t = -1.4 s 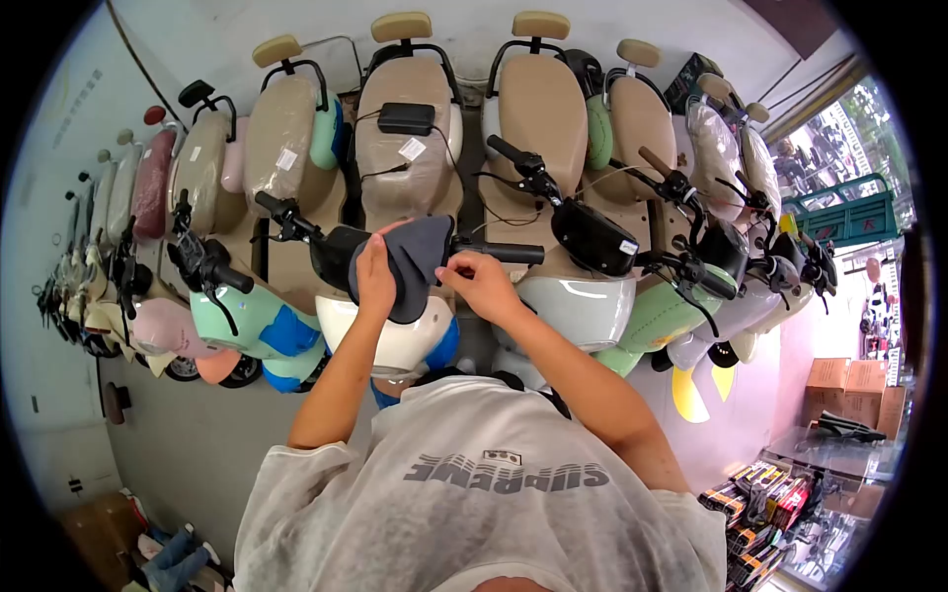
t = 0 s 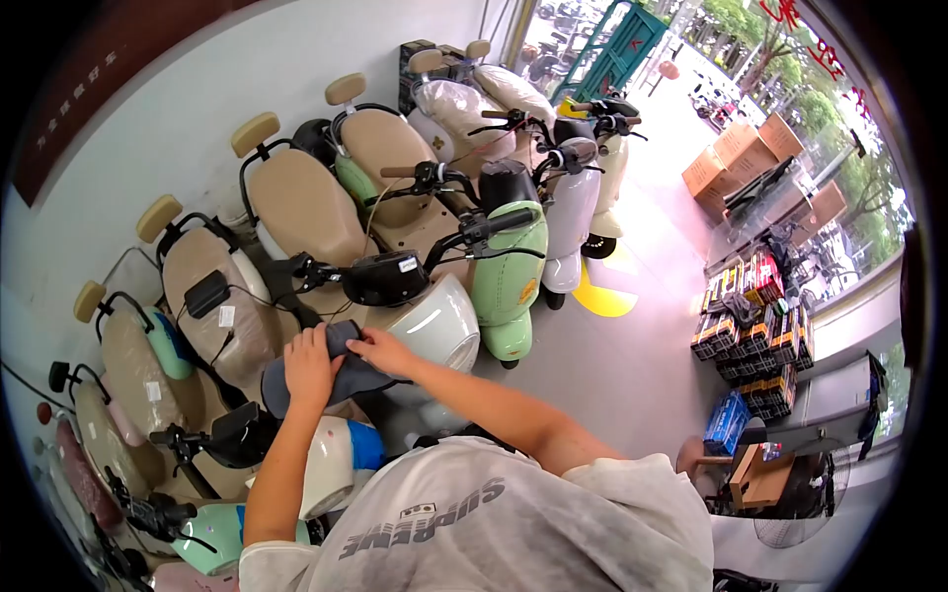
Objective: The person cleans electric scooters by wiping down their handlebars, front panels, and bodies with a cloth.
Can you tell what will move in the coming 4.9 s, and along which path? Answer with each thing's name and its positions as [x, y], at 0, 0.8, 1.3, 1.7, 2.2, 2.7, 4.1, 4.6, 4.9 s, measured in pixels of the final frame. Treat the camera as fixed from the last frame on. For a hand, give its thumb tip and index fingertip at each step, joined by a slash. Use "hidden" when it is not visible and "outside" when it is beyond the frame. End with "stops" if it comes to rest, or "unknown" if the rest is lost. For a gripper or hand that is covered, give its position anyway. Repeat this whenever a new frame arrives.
dark gray cleaning cloth: [329, 370] [328, 364] [333, 362] [337, 395] [337, 526] [308, 491] [303, 506] [288, 491] [300, 480]
left hand: [340, 358]/[322, 325] [369, 379]/[347, 326] [356, 362]/[353, 333] [361, 420]/[331, 384] [371, 521]/[334, 526] [314, 472]/[277, 491] [258, 495]/[269, 482] [277, 462]/[249, 474] [326, 436]/[298, 424]
right hand: [349, 344]/[359, 337] [367, 328]/[368, 336] [373, 336]/[375, 340] [361, 368]/[354, 364] [318, 535]/[313, 534] [284, 408]/[261, 396] [311, 394]/[312, 358] stops

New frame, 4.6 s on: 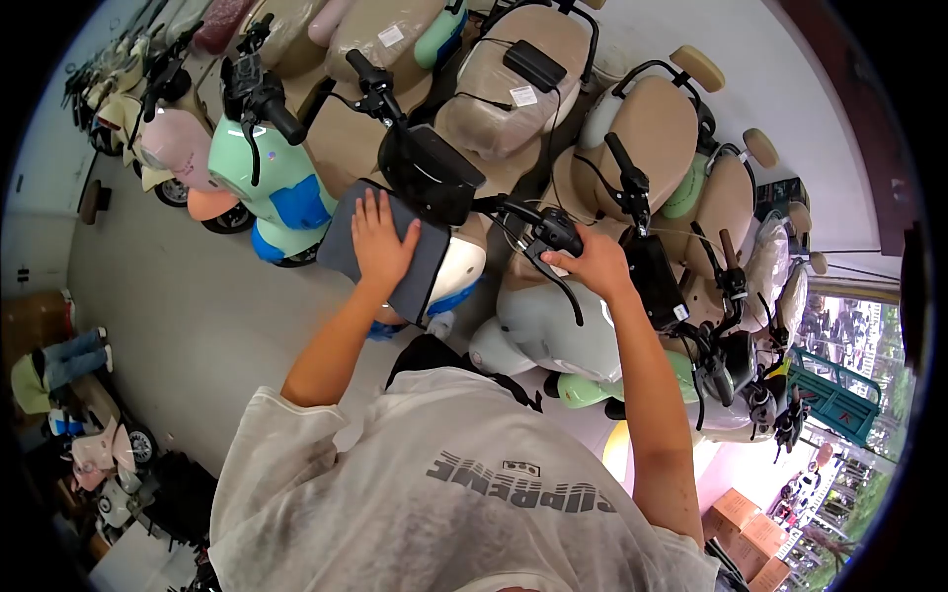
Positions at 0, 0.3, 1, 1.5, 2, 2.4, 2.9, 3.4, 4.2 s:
dark gray cleaning cloth: [385, 249] [405, 257] [396, 250] [364, 277] [378, 294] [383, 302] [428, 309] [438, 307] [412, 279]
left hand: [416, 224]/[383, 193] [472, 273]/[476, 237] [431, 253]/[414, 211] [337, 225]/[341, 232] [356, 259]/[372, 250] [360, 274]/[383, 261] [399, 284]/[429, 265] [412, 284]/[438, 269] [427, 266]/[366, 247]

